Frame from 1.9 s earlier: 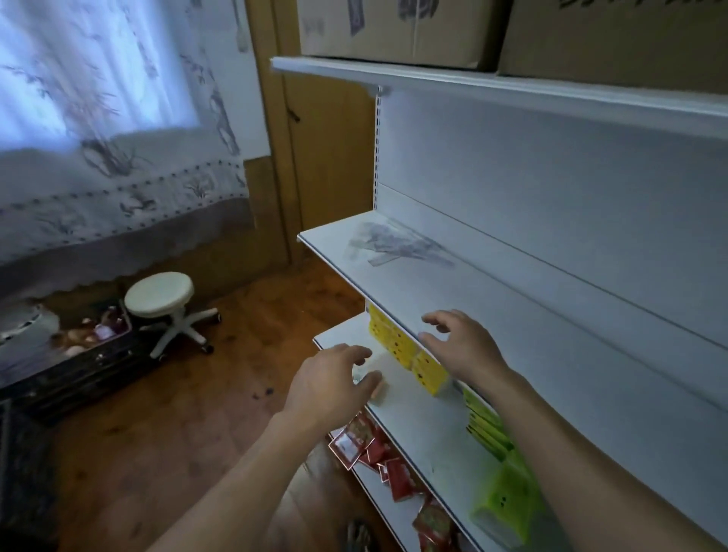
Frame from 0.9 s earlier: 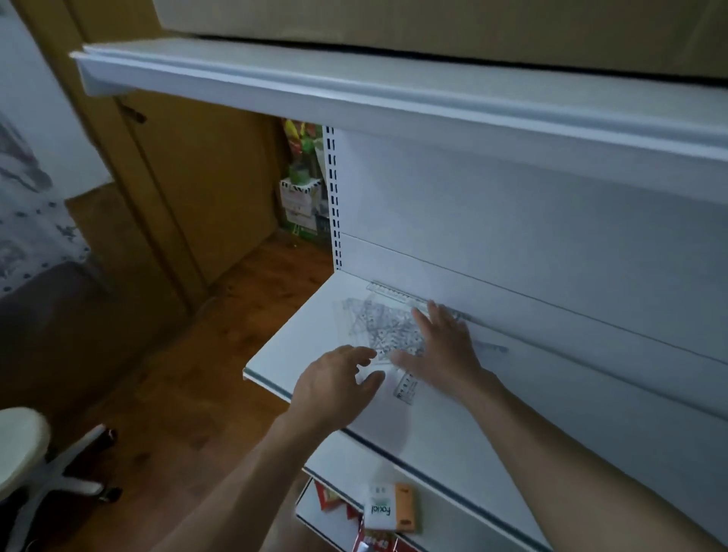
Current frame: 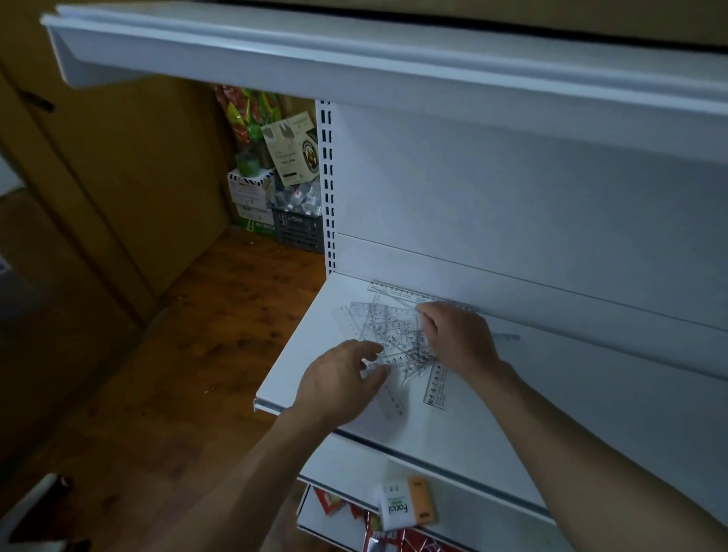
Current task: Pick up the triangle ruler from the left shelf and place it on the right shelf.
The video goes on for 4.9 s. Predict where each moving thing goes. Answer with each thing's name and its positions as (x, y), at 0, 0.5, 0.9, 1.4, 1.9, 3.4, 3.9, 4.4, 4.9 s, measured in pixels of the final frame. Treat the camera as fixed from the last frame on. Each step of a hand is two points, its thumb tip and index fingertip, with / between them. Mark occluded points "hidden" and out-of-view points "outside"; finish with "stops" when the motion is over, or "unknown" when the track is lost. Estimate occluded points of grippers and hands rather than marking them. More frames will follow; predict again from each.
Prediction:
clear triangle ruler with fine markings: (412, 328) (427, 341) (429, 339) (563, 384) outside outside outside outside outside
left hand: (392, 358)/(385, 340) (414, 325)/(413, 312) (415, 319)/(411, 309) (536, 395)/(549, 390) outside outside outside outside outside
right hand: (425, 309)/(421, 316) (423, 321)/(414, 322) (457, 352)/(447, 360) (619, 425)/(607, 433) outside outside outside outside outside

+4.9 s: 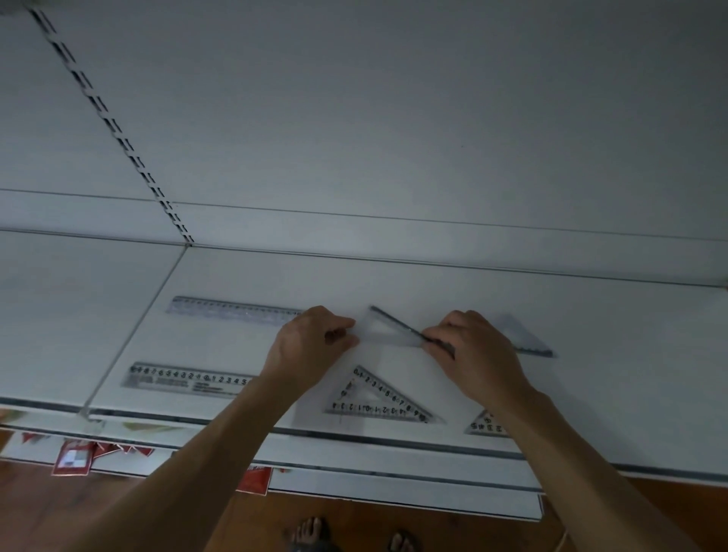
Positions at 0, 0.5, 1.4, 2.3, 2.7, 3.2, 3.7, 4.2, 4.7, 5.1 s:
left hand: (354, 331)/(351, 315) (351, 338)/(344, 316) outside outside outside outside outside outside outside outside
right hand: (425, 345)/(425, 341) (423, 342)/(423, 325) outside outside outside outside outside outside outside outside

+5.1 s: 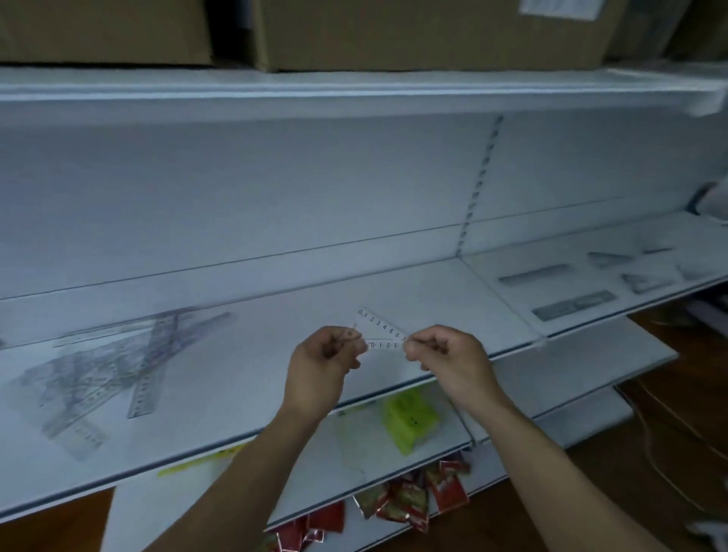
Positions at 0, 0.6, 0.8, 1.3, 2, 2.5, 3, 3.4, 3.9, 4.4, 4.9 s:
clear long triangle ruler with bold numbers: (377, 333) (622, 332) (664, 305) (677, 251) (656, 244) (651, 271) (645, 278) stops
left hand: (363, 345)/(360, 341) (602, 333)/(604, 332) (647, 305)/(647, 302) (660, 257)/(660, 255) (638, 255)/(643, 246) (652, 278)/(629, 276) (650, 281)/(624, 284) (652, 283)/(624, 287) (659, 283)/(636, 282) (614, 342)/(578, 330) (483, 443)/(437, 433)
right hand: (407, 345)/(405, 346) (646, 355)/(645, 354) (684, 324)/(682, 323) (698, 264)/(699, 261) (674, 252)/(671, 242) (673, 272)/(659, 268) (665, 281)/(652, 276) (664, 284)/(652, 277) (653, 267)/(639, 262) (583, 296)/(559, 284) (441, 376)/(409, 358)

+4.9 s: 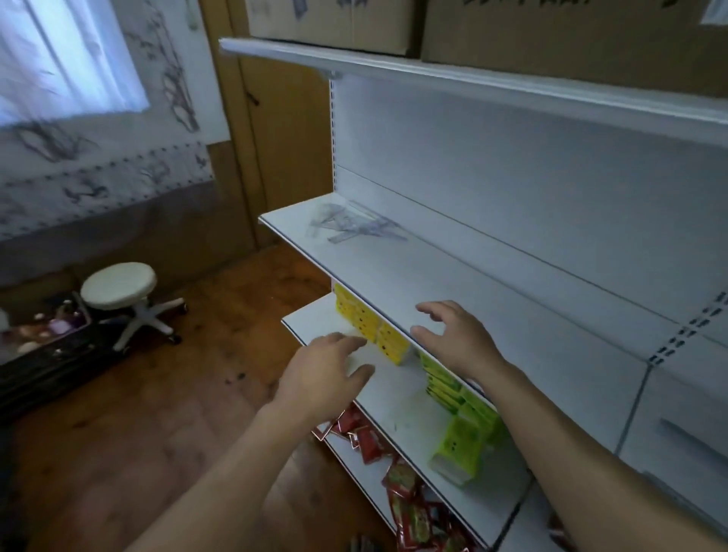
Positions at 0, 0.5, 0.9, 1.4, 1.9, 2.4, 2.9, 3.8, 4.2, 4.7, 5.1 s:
clear isosceles triangle ruler with bold numbers: hidden hidden hidden (346, 213) (345, 205) (333, 195) (356, 222) outside outside outside outside
left hand: (374, 359)/(368, 332) (328, 254)/(325, 244) (327, 229)/(328, 221) (320, 208)/(327, 204) (315, 205)/(324, 203) (322, 188)/(328, 193) (343, 222)/(344, 221) (606, 537)/(614, 542) outside outside outside
right hand: (413, 325)/(415, 304) (351, 238)/(355, 229) (339, 224)/(358, 212) (327, 220)/(349, 212) (353, 192)/(359, 202) (339, 206)/(335, 194) (360, 238)/(360, 231) outside outside outside outside

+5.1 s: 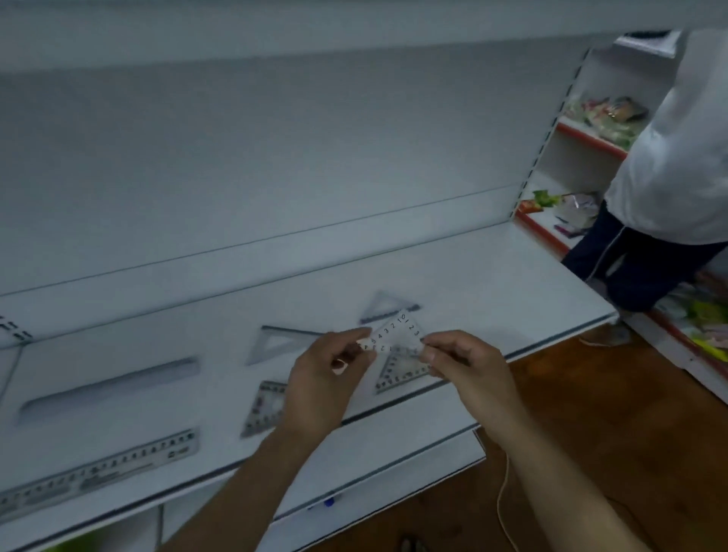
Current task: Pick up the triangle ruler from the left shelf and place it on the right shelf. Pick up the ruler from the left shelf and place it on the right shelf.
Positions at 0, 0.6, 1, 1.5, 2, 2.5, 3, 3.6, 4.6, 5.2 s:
clear isosceles triangle ruler with bold numbers: (397, 335) (403, 356) (401, 364) (410, 356) (409, 356) (431, 350) stops
left hand: (371, 354)/(372, 334) (393, 378)/(377, 372) (394, 381)/(376, 377) (399, 370)/(387, 374) (402, 371)/(388, 369) (240, 430)/(231, 411) outside unknown
right hand: (426, 352)/(422, 342) (440, 361)/(432, 343) (439, 364)/(428, 351) (450, 355)/(440, 346) (451, 353)/(442, 341) (326, 344)/(318, 326) outside outside outside outside

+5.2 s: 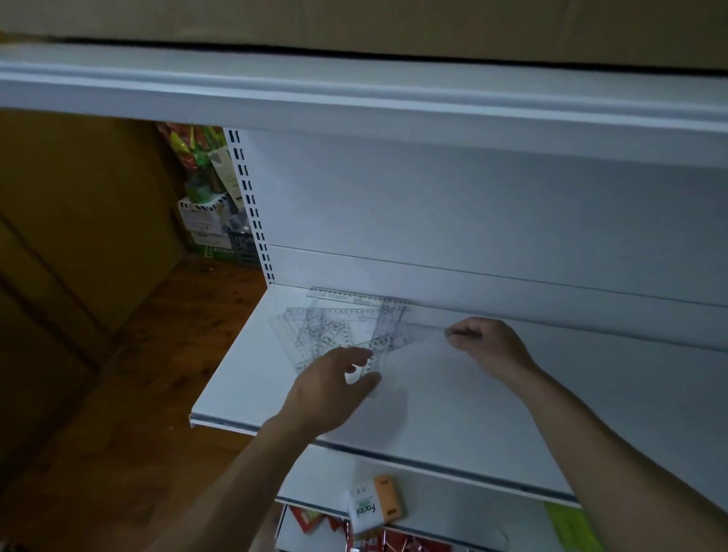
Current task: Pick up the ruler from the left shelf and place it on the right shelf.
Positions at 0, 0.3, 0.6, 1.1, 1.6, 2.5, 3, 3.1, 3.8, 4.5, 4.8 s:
clear straight ruler: (404, 331) (410, 327) (424, 331) (463, 342) outside outside outside outside outside outside outside
left hand: (381, 368)/(373, 348) (376, 331)/(361, 308) (382, 333)/(386, 319) (390, 331)/(396, 329) (649, 416)/(654, 411) outside outside outside outside outside outside
right hand: (447, 337)/(446, 338) (460, 344)/(452, 341) (461, 349)/(458, 346) (527, 358)/(524, 353) outside outside outside outside outside outside outside

